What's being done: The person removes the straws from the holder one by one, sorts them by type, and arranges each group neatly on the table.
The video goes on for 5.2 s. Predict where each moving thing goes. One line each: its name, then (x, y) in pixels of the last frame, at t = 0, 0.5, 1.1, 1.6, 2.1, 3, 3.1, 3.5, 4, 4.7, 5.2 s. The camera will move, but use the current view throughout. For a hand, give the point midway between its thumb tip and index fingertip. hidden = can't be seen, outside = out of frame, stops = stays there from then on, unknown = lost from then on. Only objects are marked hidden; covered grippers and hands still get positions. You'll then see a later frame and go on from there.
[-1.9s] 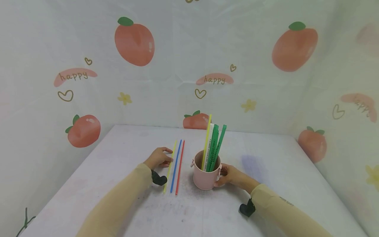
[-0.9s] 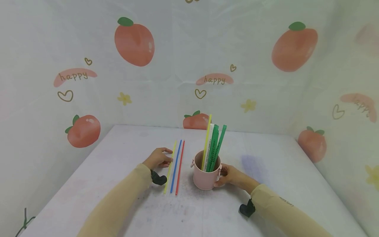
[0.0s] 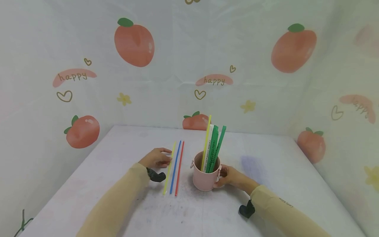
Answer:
yellow plastic straw: (206, 146) (206, 146) (206, 146) (206, 146) (206, 146) (206, 146) (206, 146) (206, 146) (203, 142) (191, 125) (180, 121)
left hand: (169, 157) (176, 146) (192, 141) (200, 145) (203, 147) (205, 147) (204, 148) (204, 147) (202, 144) (188, 123) (176, 116)

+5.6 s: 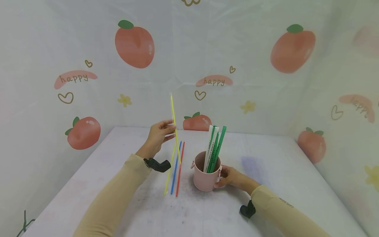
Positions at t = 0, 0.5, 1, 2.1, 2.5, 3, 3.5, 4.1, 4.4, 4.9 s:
yellow plastic straw: (176, 130) (172, 144) (168, 156) (167, 165) stops
left hand: (172, 124) (170, 135) (167, 148) (166, 158) stops

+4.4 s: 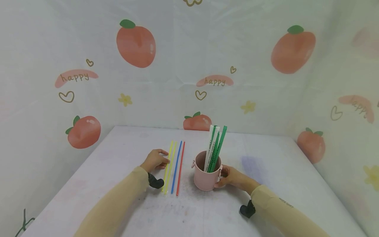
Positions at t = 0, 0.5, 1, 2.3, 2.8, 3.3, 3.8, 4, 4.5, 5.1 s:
left hand: (166, 160) (167, 159) (167, 159) (167, 158) (165, 154) (175, 140) (195, 139) (201, 141) (207, 147) (208, 150)

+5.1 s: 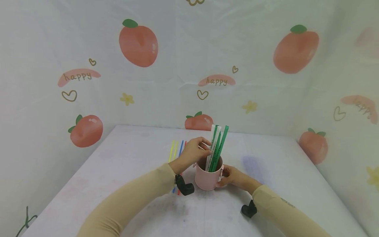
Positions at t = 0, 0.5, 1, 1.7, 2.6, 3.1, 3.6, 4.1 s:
white paper-wrapped straw: (210, 148) (210, 148) (211, 148) (212, 148) (210, 147) (209, 145) (206, 140) (203, 134)
left hand: (210, 150) (211, 150) (212, 151) (211, 151) (209, 148) (208, 146) (205, 139) (202, 127)

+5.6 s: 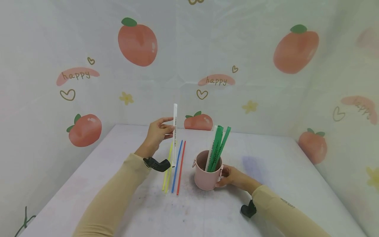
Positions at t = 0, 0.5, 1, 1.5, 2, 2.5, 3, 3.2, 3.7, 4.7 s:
white paper-wrapped straw: (175, 136) (171, 149) (167, 157) (163, 162) (163, 163) stops
left hand: (172, 123) (170, 137) (166, 147) (162, 153) stops

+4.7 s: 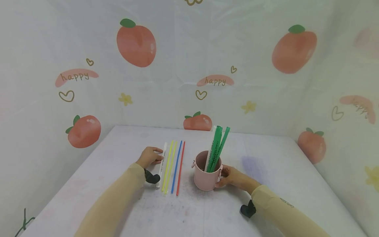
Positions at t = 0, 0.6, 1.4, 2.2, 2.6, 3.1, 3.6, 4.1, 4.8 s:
left hand: (160, 156) (160, 156) (159, 149) (185, 128) (197, 132) (206, 143) (209, 148) (210, 151) (207, 146)

